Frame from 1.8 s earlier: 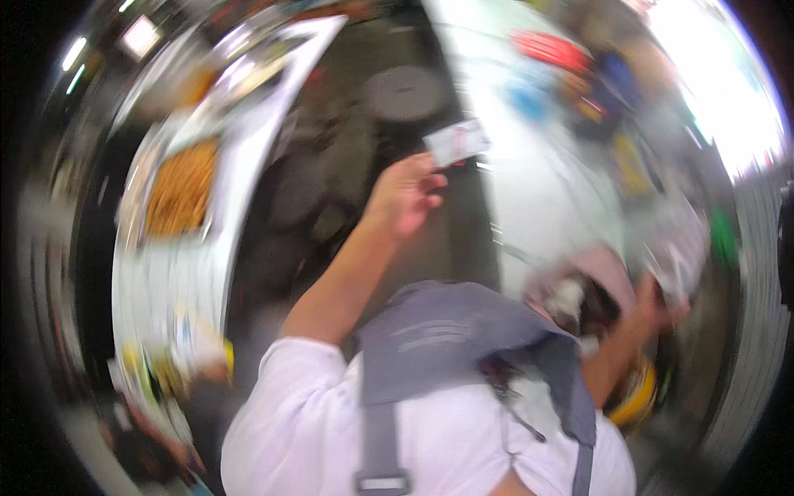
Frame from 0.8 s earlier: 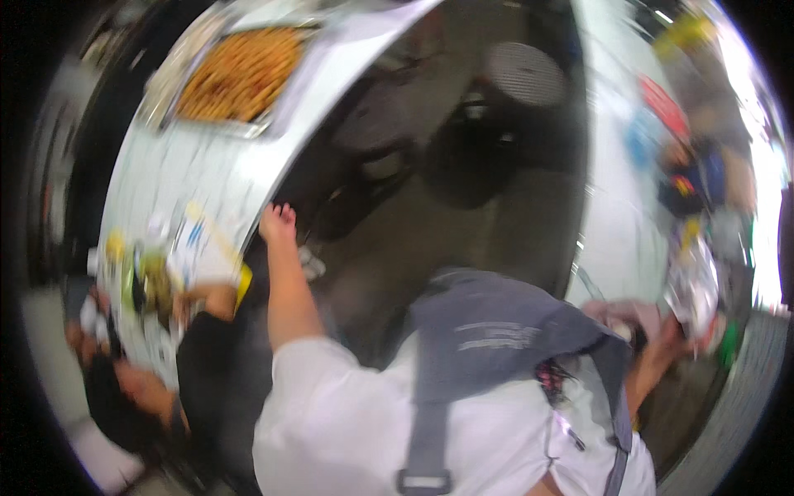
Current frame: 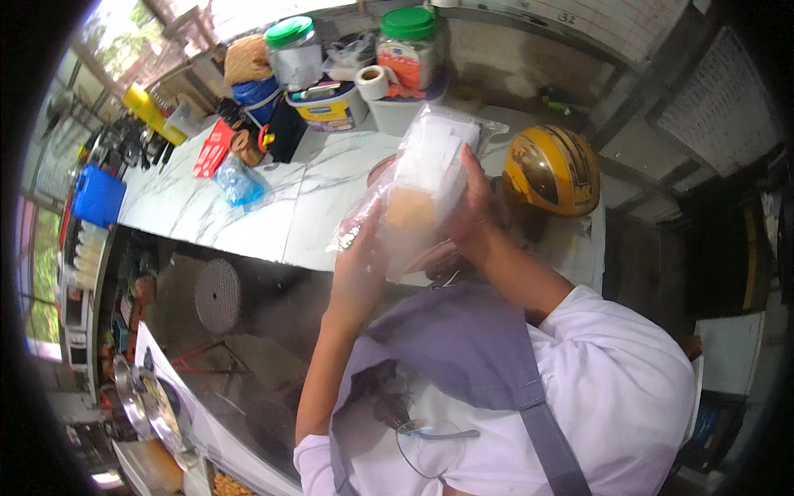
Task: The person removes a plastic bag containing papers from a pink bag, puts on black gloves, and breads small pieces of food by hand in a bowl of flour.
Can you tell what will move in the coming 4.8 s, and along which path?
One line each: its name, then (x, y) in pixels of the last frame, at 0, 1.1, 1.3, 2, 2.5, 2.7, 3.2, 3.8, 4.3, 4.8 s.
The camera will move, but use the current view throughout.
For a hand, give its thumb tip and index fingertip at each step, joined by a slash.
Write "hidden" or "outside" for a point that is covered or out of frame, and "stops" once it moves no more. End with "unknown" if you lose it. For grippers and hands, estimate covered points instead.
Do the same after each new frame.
clear plastic bag with papers: (416, 186) (416, 194) (408, 195) (416, 186) (429, 194) (436, 194) (490, 196) (451, 229) stops
stack of white time cards: (434, 155) (434, 160) (430, 164) (396, 189) (399, 228) (387, 234) (348, 249) (355, 243) (384, 200) (371, 240)
left hand: (387, 252)/(377, 203) (408, 218)/(408, 199) (398, 214)/(406, 198) (350, 217)/(348, 200) (353, 237)/(349, 221) (337, 245)/(343, 226) (321, 256)/(317, 252) (324, 246)/(329, 247) (350, 241)/(352, 234) (343, 253)/(340, 244)
right hand: (468, 145)/(424, 136) (457, 147)/(419, 150) (455, 144)/(417, 146) (490, 132)/(458, 124) (478, 148)/(455, 145) (476, 151)/(460, 149) (481, 153)/(463, 160) (453, 186)/(454, 158) (417, 174)/(415, 174) (398, 214)/(393, 211)

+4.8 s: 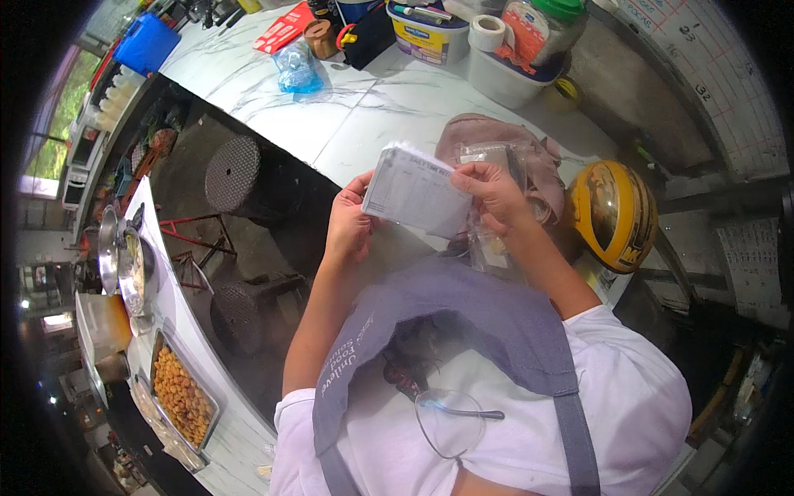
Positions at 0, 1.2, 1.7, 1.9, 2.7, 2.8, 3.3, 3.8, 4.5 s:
stack of white time cards: (418, 192) (401, 155) (357, 153) (345, 167) (350, 169) (353, 168) (386, 173) (529, 158) (509, 327)
single white time card: hidden (217, 372) (305, 457) (299, 459) (284, 454) (289, 461) hidden hidden hidden
left hand: (382, 192)/(383, 181) (230, 394)/(230, 396) (299, 455)/(298, 452) (289, 457)/(291, 463) (287, 462)/(277, 465) (287, 446)/(275, 453) (292, 424)/(285, 434) (263, 362)/(261, 365) (494, 290)/(514, 271)
right hand: (459, 180)/(454, 174) (420, 144)/(416, 139) (368, 142)/(354, 114) (358, 154)/(344, 134) (362, 151)/(350, 137) (362, 151)/(350, 133) (401, 165)/(385, 129) (557, 173)/(572, 163) (528, 337)/(536, 321)

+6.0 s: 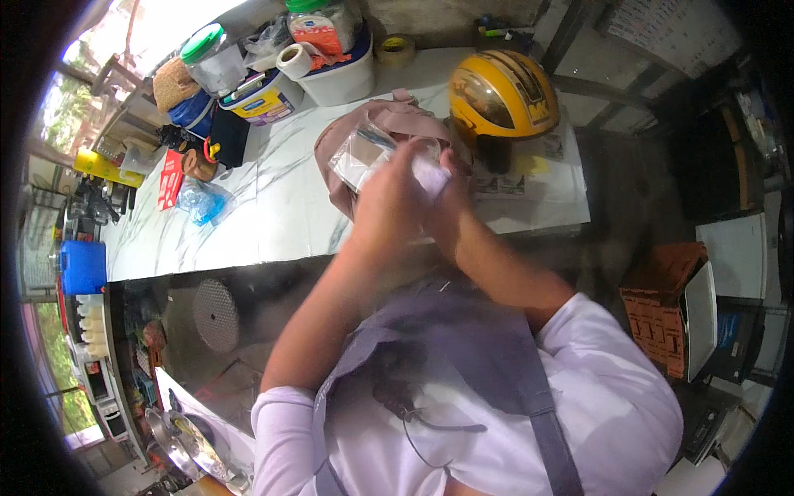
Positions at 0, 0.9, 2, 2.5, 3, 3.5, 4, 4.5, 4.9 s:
clear plastic bag with papers: (378, 159) (393, 144) (388, 169) (381, 171) (368, 131) (325, 92) (304, 71) (295, 75) (281, 82)
stack of white time cards: (431, 177) hidden (410, 179) (398, 177) (358, 130) (299, 98) (274, 96) (291, 102) (277, 135)
left hand: (413, 183)/(418, 152) (392, 101)/(393, 73) (365, 158)/(332, 147) (358, 170)/(319, 168) (326, 161)/(340, 162) (335, 149)/(332, 131) (336, 145)/(313, 118) (341, 147)/(316, 122) (283, 167)/(287, 126)
right hand: (461, 142)/(411, 148) (385, 106)/(383, 114) (438, 173)/(416, 167) (423, 166)/(409, 160) (360, 115)/(354, 114) (273, 75)/(281, 83) (266, 48)/(283, 35) (264, 49)/(248, 63) (252, 71)/(239, 90)

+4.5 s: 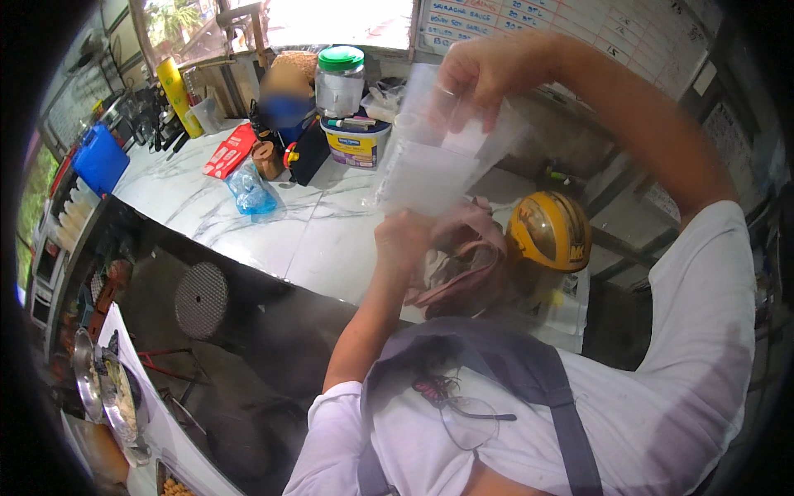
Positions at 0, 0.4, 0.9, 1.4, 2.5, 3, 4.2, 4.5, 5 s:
clear plastic bag with papers: (434, 146) (435, 149) (397, 126) (478, 137) (479, 229) (479, 244) hidden hidden hidden
stack of white time cards: (428, 167) (418, 188) (410, 166) (495, 180) hidden hidden hidden hidden hidden
pink fabric bag: (459, 260) (459, 260) (459, 260) (459, 260) (459, 260) (459, 260) (454, 242) (472, 251) (466, 234)
left hand: (430, 222)/(415, 190) (399, 214)/(405, 182) (423, 204)/(425, 182) (382, 192)/(379, 150) (443, 230)/(449, 218) (451, 245)/(443, 234) (448, 191)/(447, 184) (484, 190)/(492, 183) (483, 167)/(473, 132)
right hand: (470, 128)/(441, 124) (457, 137)/(427, 139) (471, 115)/(460, 97) (510, 108)/(499, 101) (517, 224)/(518, 216) (478, 284)/(466, 266) (469, 241)/(456, 227) (468, 217)/(457, 204) (459, 184)/(448, 169)

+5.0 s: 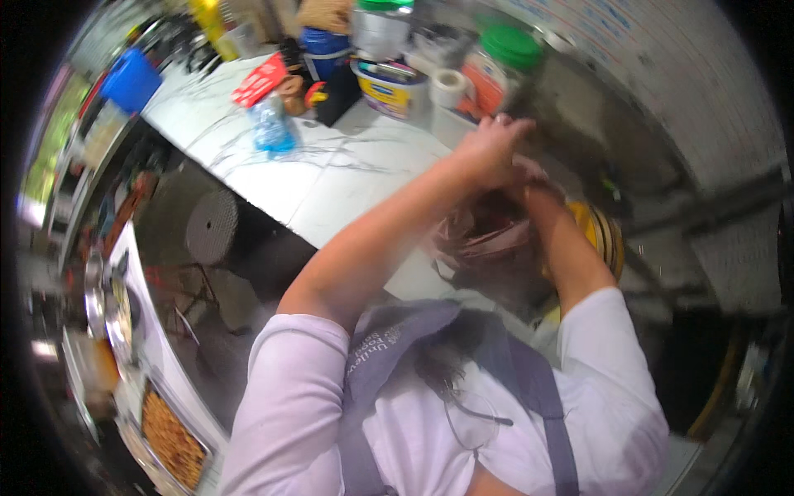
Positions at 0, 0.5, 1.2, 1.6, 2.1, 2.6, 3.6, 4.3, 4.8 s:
pink fabric bag: (486, 229) (477, 203) (479, 196) (479, 196) hidden hidden hidden hidden hidden
black disposable glove: hidden hidden hidden hidden (117, 278) (117, 278) (121, 286) (79, 263) (73, 254)
dark round plastic stool: (212, 227) (212, 227) (212, 227) (212, 227) (212, 227) (208, 224) (152, 200) hidden hidden
left hand: (525, 166)/(525, 118) (448, 151)/(447, 135) (400, 193)/(391, 174) (262, 327)/(253, 316) (289, 379)/(301, 385) (242, 371)/(252, 376) (114, 292)/(117, 298) (68, 253)/(70, 254) (60, 255)/(60, 253)
right hand: (496, 171)/(488, 149) (543, 236)/(531, 215) (571, 162)/(572, 138) (309, 214)/(299, 181) (309, 252)/(312, 248) (224, 237)/(229, 234) (140, 240)/(142, 241) (75, 236)/(73, 237) (65, 242)/(67, 240)

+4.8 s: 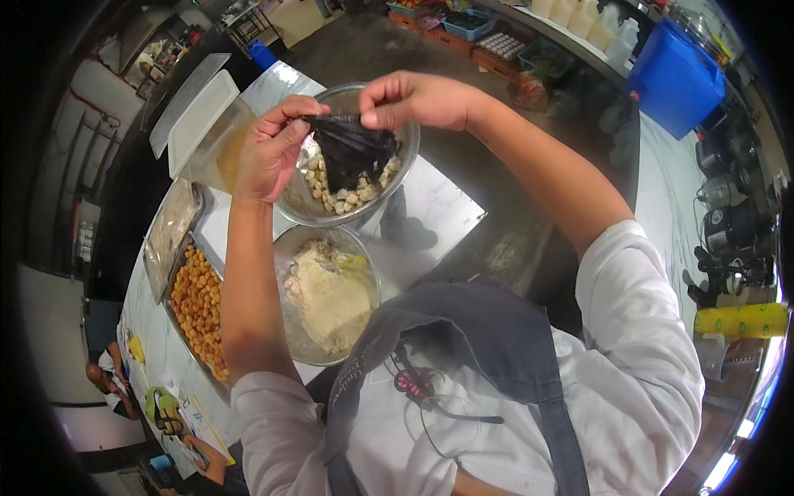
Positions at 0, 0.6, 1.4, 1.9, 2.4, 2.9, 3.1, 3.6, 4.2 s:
black disposable glove: (354, 146) (399, 150) (423, 157) (478, 163) (513, 167) (515, 179) (518, 178) (527, 194) (528, 208)
left hand: (314, 127)/(321, 122) (346, 136)/(349, 124) (397, 146)/(402, 126) (490, 221)/(508, 201) (514, 232)/(536, 204) (533, 243)/(545, 214) (535, 242)/(538, 213) (436, 172)/(430, 169) (461, 195)/(459, 200)
right hand: (367, 128)/(375, 129) (420, 145)/(421, 135) (439, 216)/(433, 184) (489, 178)/(492, 170) (530, 177)/(513, 172) (537, 185)/(516, 174) (550, 183)/(531, 168) (555, 194)/(538, 177) (557, 203)/(541, 186)

